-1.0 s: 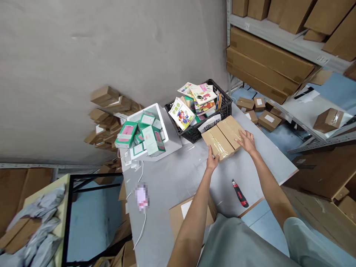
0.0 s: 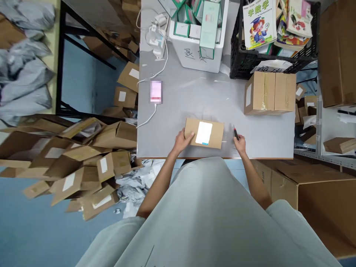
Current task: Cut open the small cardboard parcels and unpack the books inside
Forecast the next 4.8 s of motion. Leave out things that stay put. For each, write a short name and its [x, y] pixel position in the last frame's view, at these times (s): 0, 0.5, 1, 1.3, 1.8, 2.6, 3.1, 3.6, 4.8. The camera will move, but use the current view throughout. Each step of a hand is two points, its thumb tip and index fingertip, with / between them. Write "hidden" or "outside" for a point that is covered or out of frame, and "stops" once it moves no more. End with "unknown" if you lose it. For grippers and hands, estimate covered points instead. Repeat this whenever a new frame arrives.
small cardboard parcel with white label: [203, 132] [201, 132] [199, 135] [198, 143] [197, 143] [198, 143] [198, 143] [201, 146] [201, 143]
red and black utility knife: [236, 133] [227, 133] [224, 138] [212, 141] [190, 145] [181, 146] [182, 147] [216, 147] [225, 147]
right hand: [234, 137]/[235, 137] [225, 133]/[227, 132] [224, 139]/[224, 137] [212, 142]/[214, 140] [189, 147]/[197, 145] [188, 146]/[191, 146] [188, 151]/[191, 149] [221, 147]/[222, 147] [223, 147]/[222, 146]

